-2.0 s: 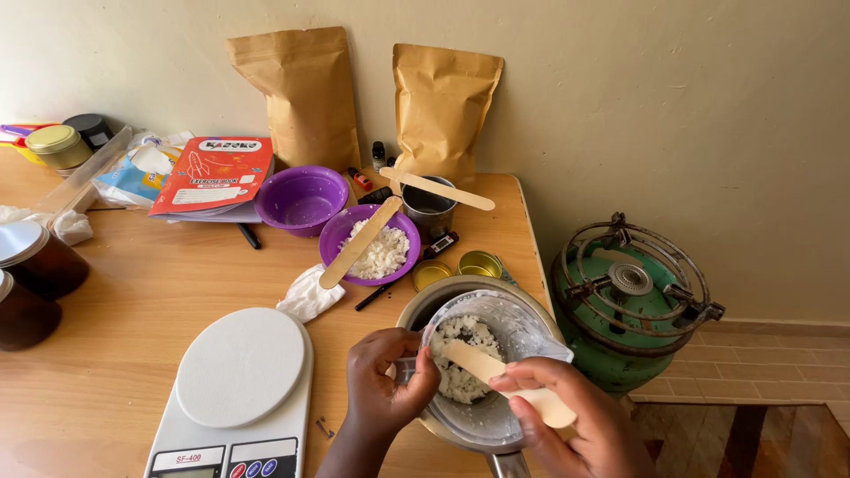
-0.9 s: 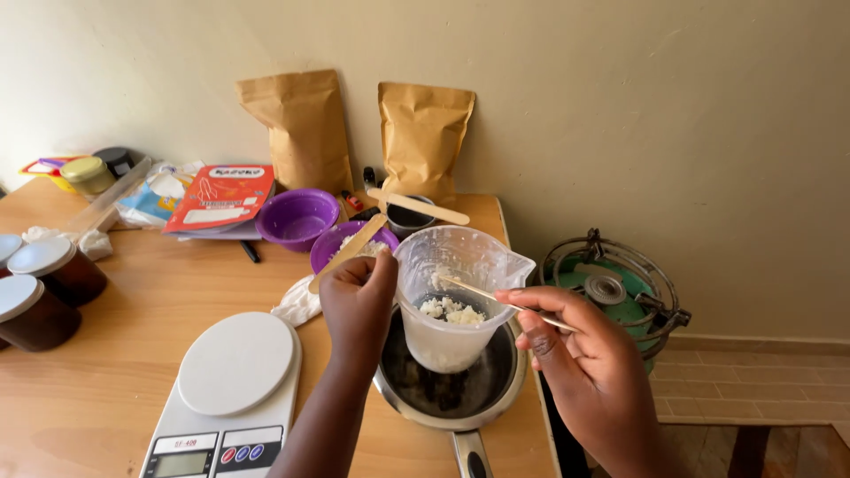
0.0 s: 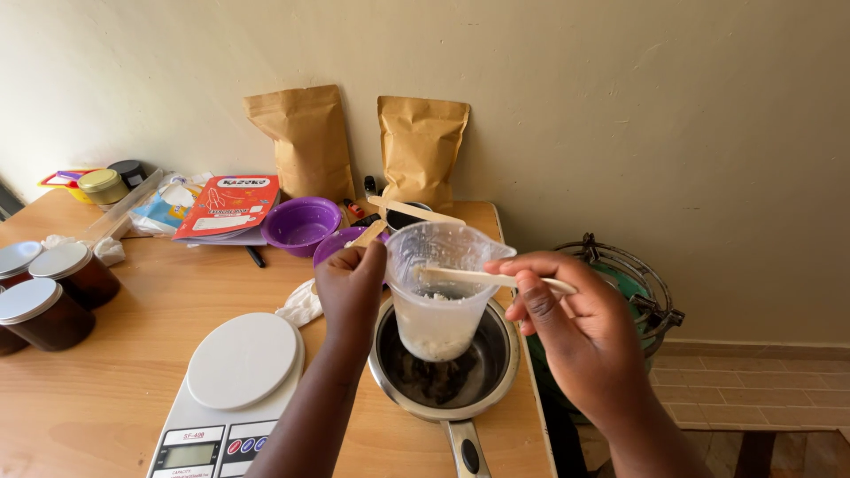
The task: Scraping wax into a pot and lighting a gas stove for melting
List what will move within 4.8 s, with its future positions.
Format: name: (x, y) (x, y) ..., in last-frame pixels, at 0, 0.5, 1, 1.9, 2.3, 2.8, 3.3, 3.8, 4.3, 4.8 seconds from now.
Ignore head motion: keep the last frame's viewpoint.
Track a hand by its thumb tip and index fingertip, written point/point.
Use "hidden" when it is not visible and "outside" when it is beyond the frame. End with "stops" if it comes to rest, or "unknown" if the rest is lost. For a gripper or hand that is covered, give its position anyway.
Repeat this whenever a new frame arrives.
translucent plastic measuring jug: (440, 288) (448, 315) (438, 330) (438, 327) (442, 330) (441, 338) stops
flat wooden stirring stick: (494, 279) (489, 309) (472, 322) (436, 339) (455, 354) (459, 330) (446, 359) (458, 358) (455, 339) (449, 334)
left hand: (379, 246)/(365, 282) (394, 276)/(386, 309) (387, 296)/(385, 327) (392, 301)/(389, 327) (393, 303)/(389, 329) (395, 305)/(385, 333) stops
right hand: (526, 283)/(504, 280) (523, 310)/(504, 308) (502, 313)/(481, 312) (458, 324)/(436, 330) (484, 379)/(448, 357) (491, 323)/(470, 323) (459, 354)/(439, 359) (421, 407)/(441, 380) (474, 366)/(451, 372) (480, 366)/(447, 360)

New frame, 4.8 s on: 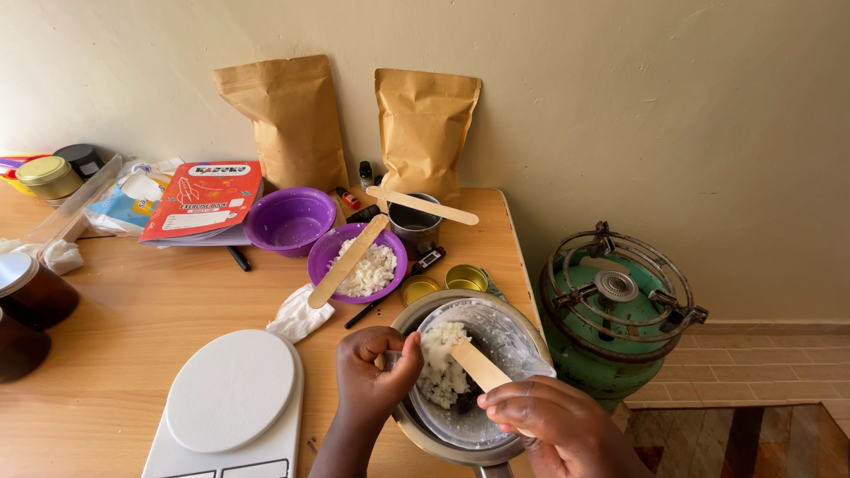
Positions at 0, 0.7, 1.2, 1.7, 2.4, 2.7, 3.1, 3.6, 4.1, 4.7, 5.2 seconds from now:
flat wooden stirring stick: (491, 378) (499, 359) (466, 372) (519, 380) (490, 349) (470, 367) (481, 395) (534, 392) (526, 405) (497, 378) (501, 404)
right hand: (531, 418)/(493, 417) (543, 360)/(528, 363) (463, 398)/(470, 397) (518, 400)/(518, 388) (498, 363)/(485, 346) (478, 378)/(468, 382) (482, 396)/(487, 410) (550, 397)/(529, 397) (534, 410)/(532, 416) (504, 394)/(494, 387) (511, 402)/(496, 402)

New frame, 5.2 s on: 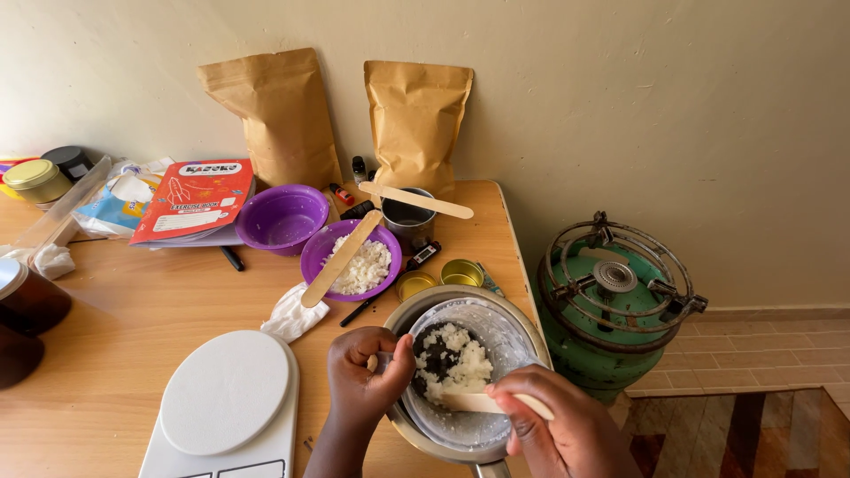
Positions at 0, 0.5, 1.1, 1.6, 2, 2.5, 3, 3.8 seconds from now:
flat wooden stirring stick: (494, 402) (494, 408) (503, 382) (520, 362) (504, 348) (485, 363) (513, 362) (499, 404)
right hand: (504, 400)/(489, 400) (503, 446)/(487, 441) (506, 401)/(506, 400) (546, 362)/(527, 357) (526, 370)/(521, 367) (492, 378)/(476, 368) (518, 385)/(509, 368) (512, 421)/(498, 406)

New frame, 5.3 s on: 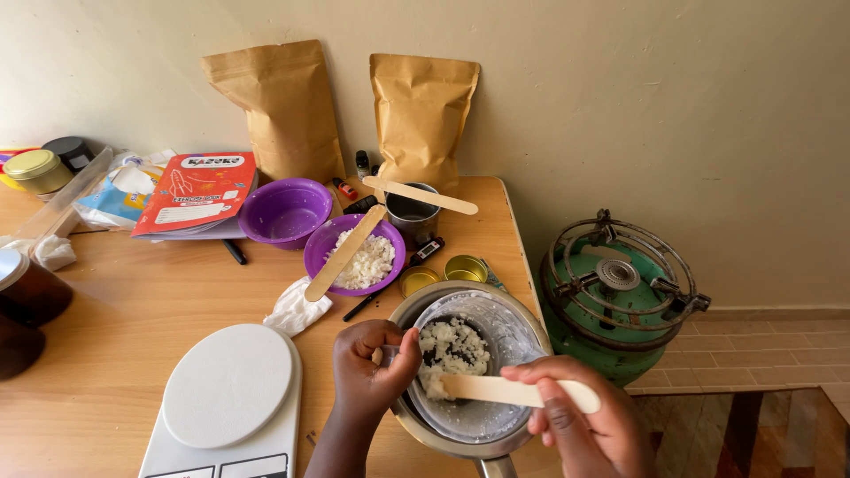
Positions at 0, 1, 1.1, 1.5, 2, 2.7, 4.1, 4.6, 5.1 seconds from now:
translucent plastic measuring jug: (473, 365) (473, 365) (474, 366) (475, 365) (476, 369) (473, 363) (456, 362) stops
flat wooden stirring stick: (515, 392) (518, 366) (510, 361) (498, 376) (500, 400) (507, 377) (517, 311) stops
left hand: (417, 331)/(403, 361) (419, 333)/(406, 362) (419, 333)/(404, 362) (419, 332)/(400, 363) (420, 333)/(406, 364) (420, 333)/(404, 363) (358, 307)/(388, 306) (345, 364)/(351, 345) (392, 429)/(383, 423)
right hand: (544, 392)/(520, 389) (546, 384)/(519, 375) (540, 379)/(514, 366) (534, 376)/(503, 368) (528, 422)/(487, 398) (544, 407)/(509, 405) (620, 440)/(608, 406) (585, 450)/(573, 420) (563, 466)/(555, 477)

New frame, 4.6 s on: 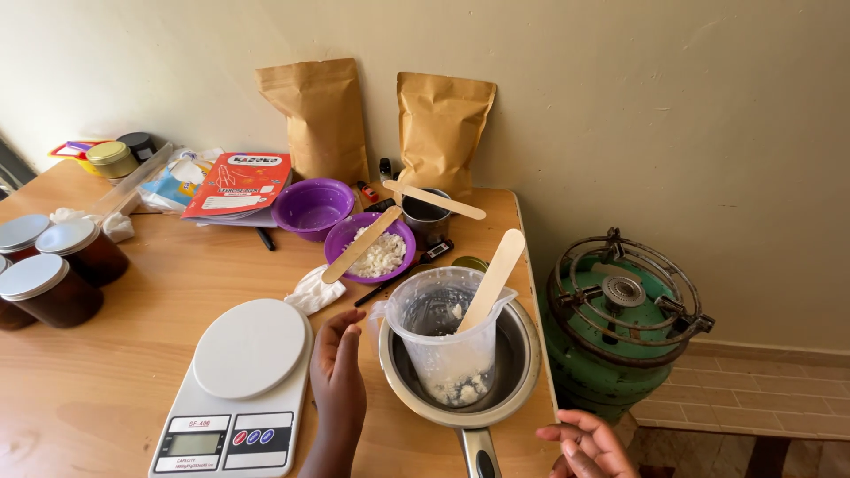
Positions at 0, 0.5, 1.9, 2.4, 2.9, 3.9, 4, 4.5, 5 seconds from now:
blue and silver lighter: hidden hidden (523, 293) (585, 432) (593, 335) (590, 331) (590, 333) (591, 332) (599, 332)
left hand: (350, 329)/(357, 315) (387, 398)/(380, 391) (365, 413)/(379, 452) (567, 439)/(558, 412) (613, 350)/(614, 354) (602, 348)/(605, 348) (602, 348)/(605, 348) (602, 349)/(604, 349) (610, 350)/(615, 351)
right hand: (568, 443)/(560, 416) (544, 453)/(536, 465) (530, 302)/(532, 291) (602, 427)/(594, 410) (615, 366)/(647, 350) (593, 330)/(615, 340) (595, 330)/(618, 343) (598, 334)/(610, 348) (644, 350)/(600, 344)

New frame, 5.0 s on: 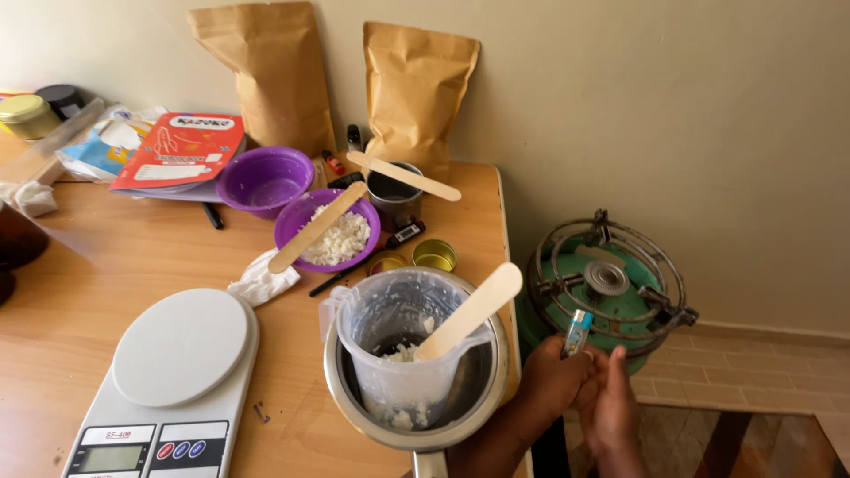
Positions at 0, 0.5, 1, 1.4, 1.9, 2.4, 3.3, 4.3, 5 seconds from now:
blue and silver lighter: (576, 333) (624, 252) (624, 316) (624, 375) (575, 343) (572, 344) (584, 354) (806, 327) (550, 312)
left hand: (587, 356)/(592, 356) (589, 378)/(599, 382) (593, 372)/(599, 379) (624, 383)/(605, 366) (583, 344)/(585, 353) (583, 345)/(587, 357) (577, 347)/(589, 366) (588, 373)/(594, 376) (549, 393)/(548, 388)
right hand: (624, 353)/(577, 343) (621, 236)/(650, 273) (640, 217)/(651, 265) (640, 367)/(621, 364) (584, 357)/(576, 353) (590, 339)/(596, 349) (590, 344)/(571, 353) (811, 316)/(788, 305) (550, 329)/(553, 301)

